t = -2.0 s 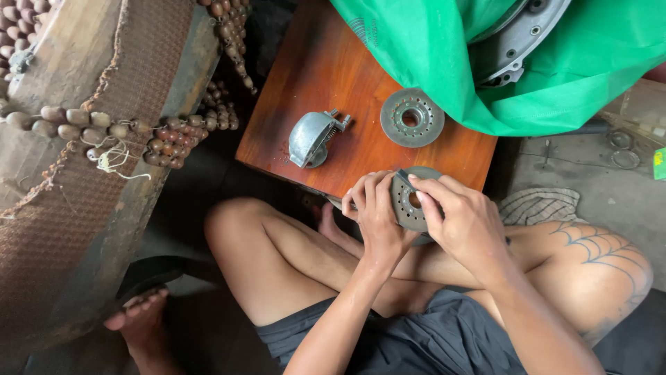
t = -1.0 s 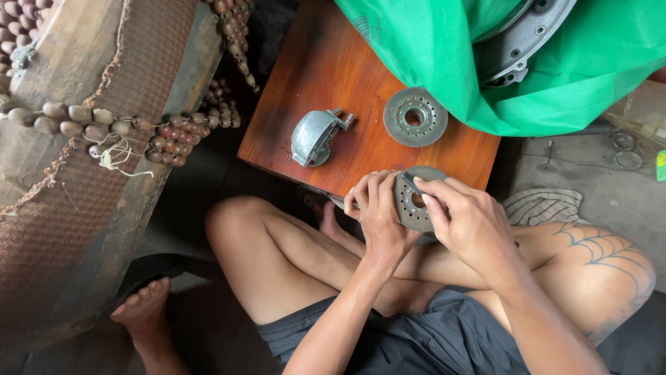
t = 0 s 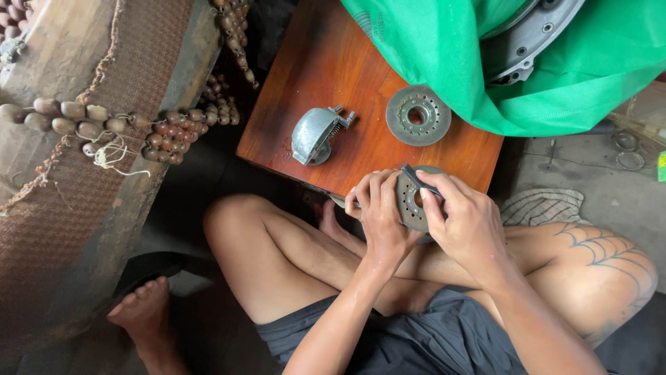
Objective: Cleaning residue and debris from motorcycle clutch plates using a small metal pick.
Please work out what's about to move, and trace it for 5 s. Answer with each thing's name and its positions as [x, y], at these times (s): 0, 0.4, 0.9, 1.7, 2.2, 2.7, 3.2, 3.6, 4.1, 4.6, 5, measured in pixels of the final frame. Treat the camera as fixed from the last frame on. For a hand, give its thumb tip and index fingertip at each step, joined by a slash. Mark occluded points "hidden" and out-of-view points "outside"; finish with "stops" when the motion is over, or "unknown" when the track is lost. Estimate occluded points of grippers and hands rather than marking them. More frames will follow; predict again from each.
small dark metal pick: [420, 182] [425, 192] [432, 176] [428, 178] [424, 167] [420, 169] [406, 176] [419, 181] [418, 187] [412, 186] [420, 189]
left hand: [432, 198]/[405, 173] [432, 197]/[404, 170] [433, 198]/[403, 170] [432, 197]/[402, 170] [432, 197]/[401, 170] [432, 198]/[402, 169] [426, 197]/[400, 172] [429, 196]/[401, 170] [431, 199]/[403, 171] [429, 201]/[397, 171] [441, 219]/[411, 179]
right hand: [424, 190]/[415, 179] [431, 202]/[423, 196] [437, 187]/[428, 177] [431, 186]/[423, 176] [429, 177]/[420, 167] [424, 181]/[417, 172] [415, 190]/[407, 183] [425, 190]/[413, 181] [428, 196]/[417, 190] [426, 199]/[415, 196] [435, 205]/[425, 188]

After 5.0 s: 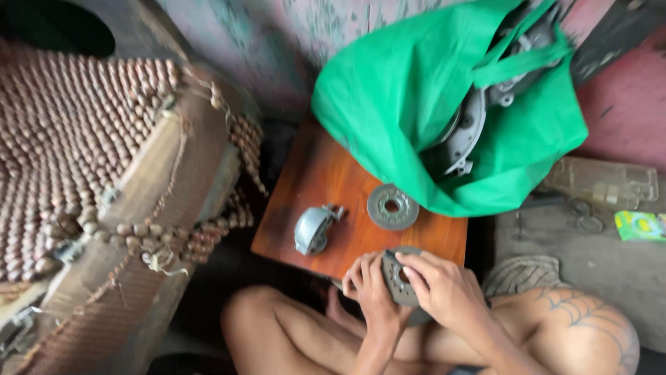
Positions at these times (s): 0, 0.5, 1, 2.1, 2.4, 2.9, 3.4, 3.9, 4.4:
round perforated metal clutch plate: [404, 276] [410, 283] [409, 283] [403, 277] [403, 277] [397, 273] [394, 266] stops
left hand: [419, 285]/[388, 253] [422, 291]/[395, 260] [423, 293]/[394, 263] outside/[281, 374] outside [420, 304]/[372, 236] [418, 289]/[379, 236] [414, 285]/[377, 235] [414, 285]/[377, 235]
right hand: [410, 273]/[401, 259] [415, 280]/[406, 265] [415, 281]/[406, 266] [412, 274]/[401, 260] [412, 276]/[401, 261] [407, 272]/[396, 257] [401, 267]/[394, 262] [401, 264]/[394, 261] [401, 261]/[394, 260]

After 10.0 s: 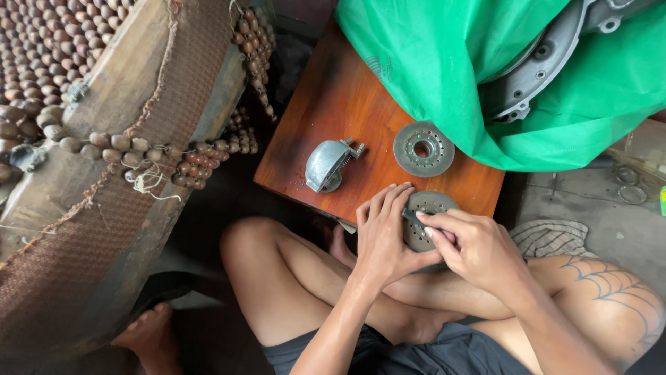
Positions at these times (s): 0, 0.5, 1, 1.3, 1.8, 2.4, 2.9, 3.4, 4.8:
small dark metal pick: [417, 220] [420, 217] [419, 216] [417, 219] [430, 210] [446, 212] [435, 213] [436, 211] [423, 219]
left hand: [450, 250]/[414, 190] [449, 254]/[415, 192] [446, 254]/[417, 194] [448, 256]/[418, 194] [452, 260]/[416, 186] [443, 269]/[399, 200] [433, 279]/[400, 228] [162, 311]/[156, 301] [457, 257]/[409, 199]
right hand: [431, 231]/[423, 230] [434, 230]/[425, 230] [434, 228]/[426, 230] [434, 231]/[426, 230] [440, 221]/[430, 214] [451, 220]/[437, 211] [442, 227]/[435, 208] [443, 224]/[436, 205] [434, 232]/[422, 226]

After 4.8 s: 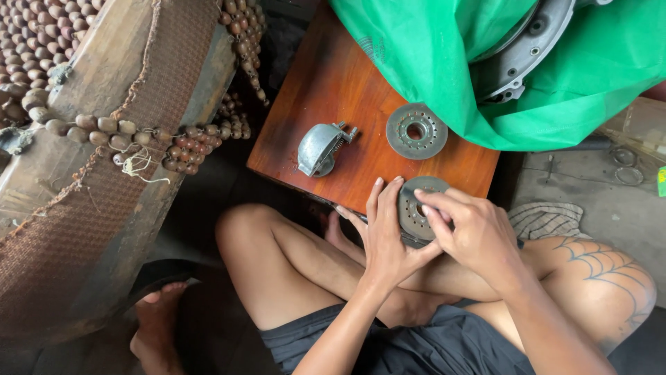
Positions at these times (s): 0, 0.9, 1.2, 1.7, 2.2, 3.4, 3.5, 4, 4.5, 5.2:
small dark metal pick: [418, 199] [417, 188] [421, 196] [425, 204] [413, 202] [420, 214] [415, 208] [423, 215] [415, 204] [416, 200]
left hand: [452, 236]/[405, 179] [449, 237]/[403, 176] [451, 234]/[404, 177] [453, 235]/[405, 177] [452, 232]/[404, 177] [442, 229]/[405, 178] [439, 227]/[405, 180] [444, 228]/[406, 177] [435, 219]/[405, 176] [435, 219]/[404, 176]
right hand: [429, 212]/[418, 207] [426, 200]/[414, 189] [432, 209]/[422, 204] [439, 214]/[426, 209] [428, 215]/[415, 210] [432, 227]/[424, 221] [429, 226]/[420, 218] [433, 226]/[429, 221] [428, 220]/[422, 214] [427, 215]/[422, 208]

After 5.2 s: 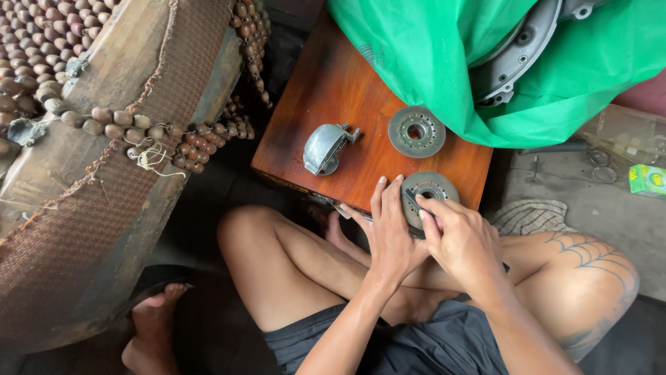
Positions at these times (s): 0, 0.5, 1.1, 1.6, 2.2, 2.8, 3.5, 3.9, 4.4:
small dark metal pick: [415, 201] [426, 189] [423, 192] [421, 192] [421, 194] [421, 195] [431, 189] [426, 201] [431, 180]
left hand: [434, 219]/[404, 178] [449, 227]/[405, 176] [446, 228]/[405, 177] [449, 229]/[405, 177] [452, 229]/[406, 177] [454, 229]/[406, 177] [452, 234]/[407, 178] [457, 230]/[404, 183] [457, 232]/[408, 180]
right hand: [426, 215]/[421, 209] [434, 200]/[425, 193] [434, 206]/[425, 202] [432, 205]/[424, 202] [433, 207]/[423, 202] [434, 211]/[423, 204] [437, 206]/[429, 202] [437, 212]/[428, 198] [441, 209]/[432, 196]

